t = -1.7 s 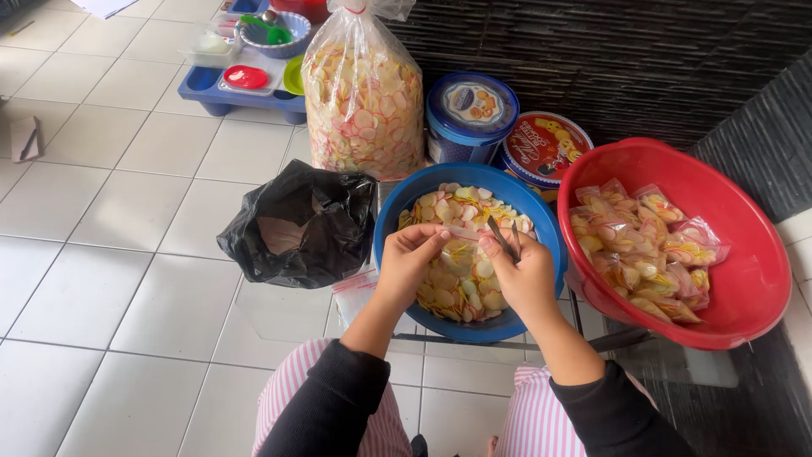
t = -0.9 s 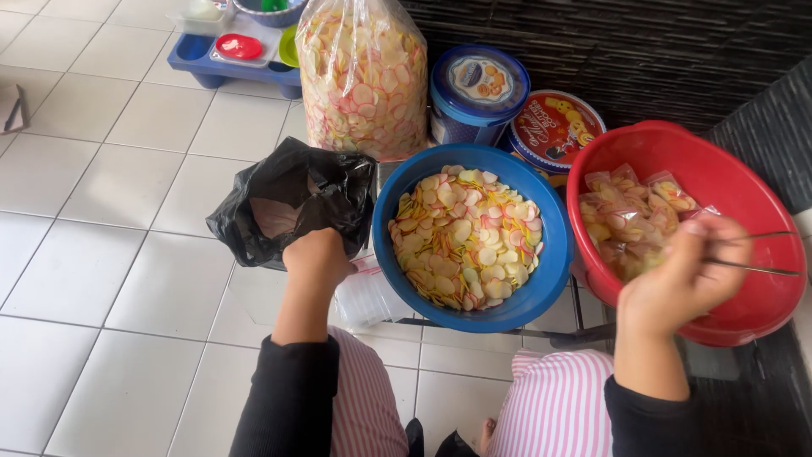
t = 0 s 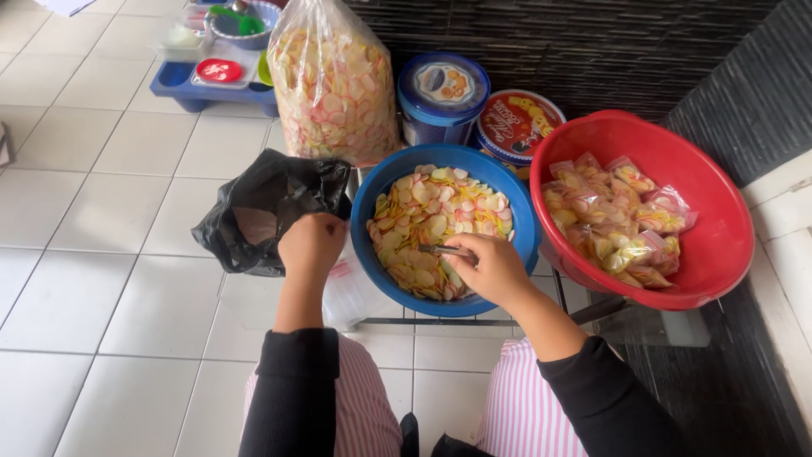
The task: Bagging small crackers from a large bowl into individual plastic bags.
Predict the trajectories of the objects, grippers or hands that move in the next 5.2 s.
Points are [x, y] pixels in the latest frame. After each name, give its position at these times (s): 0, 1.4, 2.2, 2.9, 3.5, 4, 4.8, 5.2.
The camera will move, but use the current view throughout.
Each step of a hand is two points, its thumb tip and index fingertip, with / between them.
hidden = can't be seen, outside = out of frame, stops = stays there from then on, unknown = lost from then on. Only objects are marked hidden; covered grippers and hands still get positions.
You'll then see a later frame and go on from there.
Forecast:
small metal tongs: [447, 251] [461, 216] [459, 223] [442, 227] [424, 235] [432, 239] [457, 236] [450, 280]
small clear zip bag: hidden [413, 235] [422, 218] [426, 224] [402, 225] [400, 230] [432, 236] [444, 258]
left hand: [344, 229]/[342, 228] [406, 218]/[397, 206] [442, 233]/[437, 232] [426, 241]/[415, 247] [411, 241]/[397, 254] [422, 244]/[404, 262] [447, 255]/[435, 216] [452, 274]/[456, 240]
right hand: [449, 257]/[443, 243] [452, 229]/[457, 233] [439, 241]/[442, 231] [439, 233]/[449, 231] [428, 241]/[423, 222] [440, 247]/[439, 236] [446, 238]/[445, 224] [460, 254]/[456, 261]

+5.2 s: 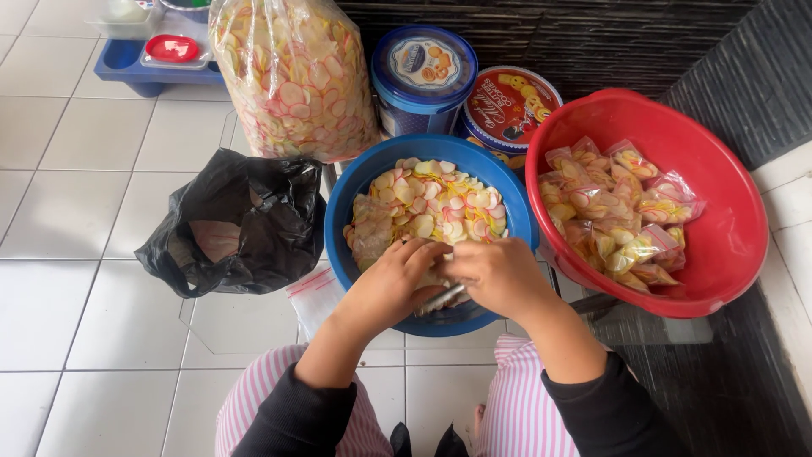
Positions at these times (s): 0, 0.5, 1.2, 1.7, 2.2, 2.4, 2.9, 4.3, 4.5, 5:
small metal tongs: [441, 298] [472, 235] [462, 250] [450, 256] [463, 255] [467, 263] [457, 249] [486, 227] [482, 206] [476, 220]
small clear zip bag: [434, 273] [411, 262] [399, 255] [416, 256] [386, 229] [387, 229] [411, 249] [375, 223] [401, 231] [408, 238]
left hand: [443, 288]/[447, 251] [430, 283]/[420, 238] [411, 280]/[404, 233] [427, 274]/[423, 238] [400, 241]/[385, 201] [404, 243]/[391, 196] [424, 263]/[421, 218] [361, 216]/[373, 187] [400, 234]/[396, 198] [425, 247]/[420, 208]
right hand: [452, 268]/[447, 277] [450, 250]/[457, 215] [476, 253]/[476, 253] [453, 264]/[447, 243] [472, 262]/[472, 253] [480, 262]/[475, 262] [459, 253]/[453, 239] [483, 231]/[483, 222] [500, 216]/[498, 209] [479, 227]/[478, 221]

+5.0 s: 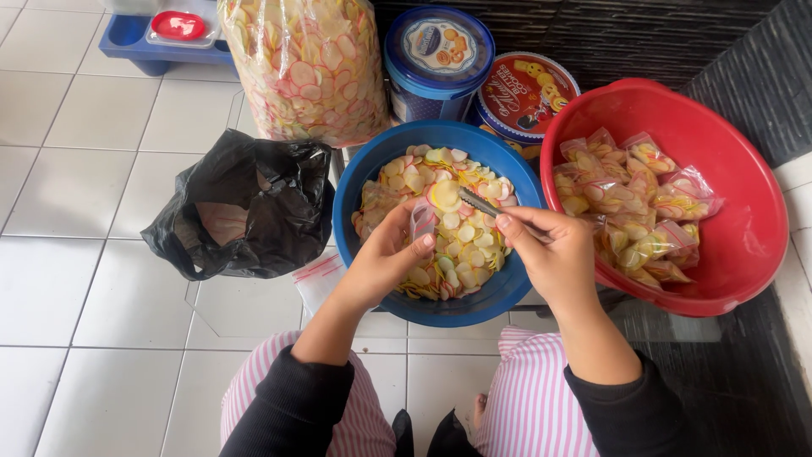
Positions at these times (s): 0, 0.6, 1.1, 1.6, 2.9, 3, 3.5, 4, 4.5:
small metal tongs: [492, 209] [474, 233] [470, 242] [475, 239] [496, 227] [479, 235] [441, 245] [441, 239] [497, 227]
small clear zip bag: [420, 226] [403, 229] [428, 240] [427, 233] [423, 233] [422, 233] [368, 200] [370, 195] [404, 217]
left hand: [439, 236]/[433, 196] [417, 231]/[404, 208] [439, 261]/[435, 215] [444, 251]/[431, 203] [440, 247]/[429, 205] [440, 248]/[431, 204] [367, 194]/[365, 160] [384, 203]/[363, 161] [428, 232]/[410, 185]
right hand: [495, 216]/[493, 211] [482, 236]/[480, 229] [469, 245]/[471, 237] [470, 244]/[470, 233] [491, 230]/[490, 220] [479, 236]/[475, 223] [449, 255]/[447, 240] [447, 247]/[454, 248] [495, 230]/[496, 218]

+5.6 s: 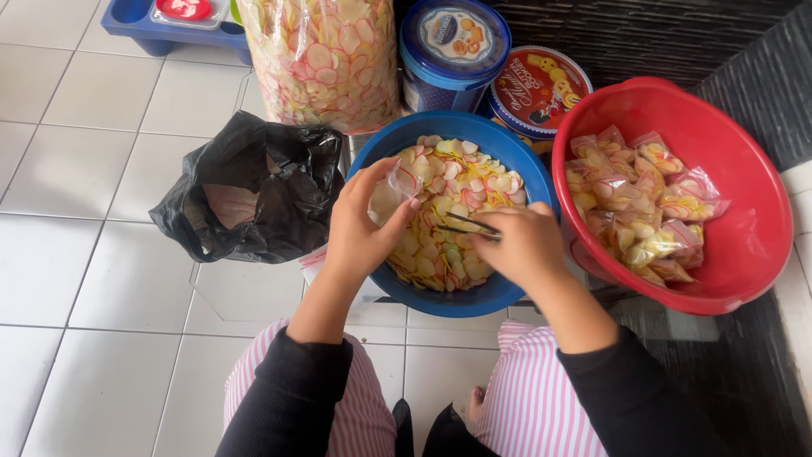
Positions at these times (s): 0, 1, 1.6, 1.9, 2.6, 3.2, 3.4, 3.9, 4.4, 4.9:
small metal tongs: [469, 226] [478, 216] [450, 225] [493, 213] [478, 221] [462, 222] [461, 217] [496, 211] [496, 240] [502, 254]
small clear zip bag: [395, 193] [427, 212] [396, 195] [406, 202] [437, 223] [390, 191] [399, 197] [414, 207] [439, 232] [441, 254]
left hand: [415, 203]/[395, 162] [439, 228]/[430, 179] [420, 202]/[398, 159] [426, 214]/[406, 167] [449, 234]/[443, 190] [387, 189]/[393, 162] [397, 193]/[404, 168] [435, 220]/[421, 180] [444, 252]/[447, 206] [445, 275]/[461, 234]
right hand: [470, 236]/[473, 219] [473, 221]/[474, 207] [456, 231]/[467, 230] [493, 218]/[489, 209] [474, 225]/[475, 213] [468, 228]/[470, 210] [459, 217]/[463, 215] [502, 216]/[502, 204] [508, 239]/[503, 228] [514, 254]/[504, 244]

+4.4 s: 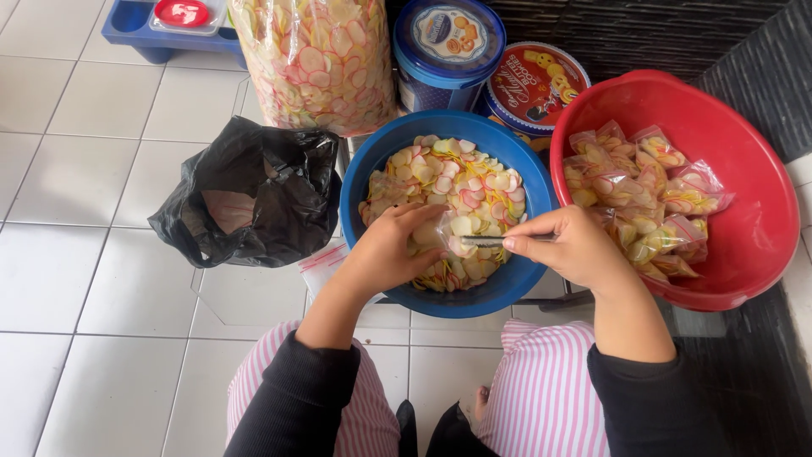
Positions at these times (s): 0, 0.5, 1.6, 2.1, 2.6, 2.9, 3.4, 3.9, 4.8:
small metal tongs: [495, 240] [501, 254] [491, 235] [502, 189] [497, 218] [493, 222] [530, 214] [546, 200] [456, 216]
small clear zip bag: [438, 234] [440, 255] [434, 243] [424, 213] [447, 228] [445, 225] [467, 204] [653, 141] [655, 134]
left hand: [443, 254]/[445, 207] [445, 276]/[459, 235] [449, 265]/[449, 223] [431, 216]/[444, 190] [437, 219]/[461, 199] [442, 211]/[442, 200] [430, 205]/[429, 187] [329, 245]/[328, 243] [387, 213]/[373, 210]
right hand: [507, 239]/[502, 228] [513, 253]/[503, 244] [495, 239]/[489, 228] [510, 206]/[504, 185] [461, 230]/[467, 225] [474, 227]/[475, 224] [501, 202]/[504, 210] [518, 195]/[524, 187] [451, 231]/[450, 209]

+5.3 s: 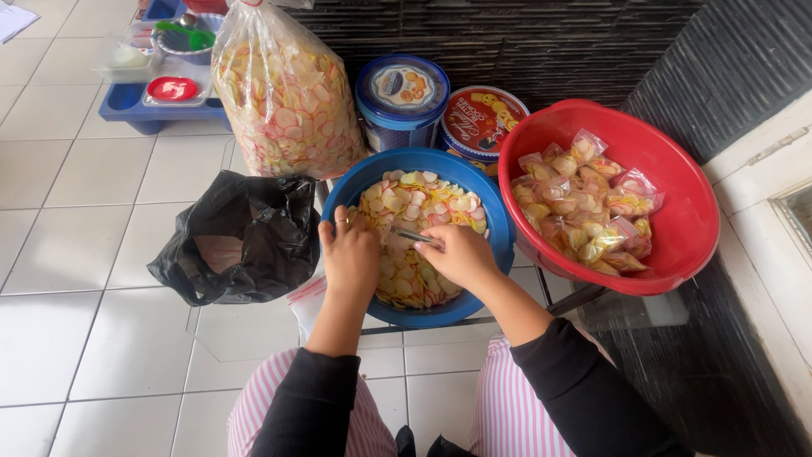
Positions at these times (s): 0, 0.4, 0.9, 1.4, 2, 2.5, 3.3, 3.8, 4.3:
small metal tongs: [417, 237] [438, 232] [445, 223] [425, 235] [425, 237] [437, 235] [436, 252] [412, 262] [434, 239]
small clear zip bag: [392, 236] [409, 245] [383, 254] [404, 251] [402, 250] [407, 244] [393, 254] [351, 229] [349, 230]
left hand: [374, 238]/[371, 242] [408, 252]/[402, 252] [378, 240]/[372, 233] [413, 251]/[409, 253] [404, 258]/[398, 261] [429, 266]/[410, 239] [410, 275]/[406, 244] [390, 251]/[370, 208] [385, 249]/[364, 208]
right hand: [420, 246]/[421, 236] [421, 239]/[419, 226] [419, 248]/[427, 236] [409, 262]/[416, 253] [420, 244]/[430, 244] [424, 249]/[430, 252] [423, 263]/[422, 246] [422, 268]/[422, 257] [439, 246]/[436, 233]

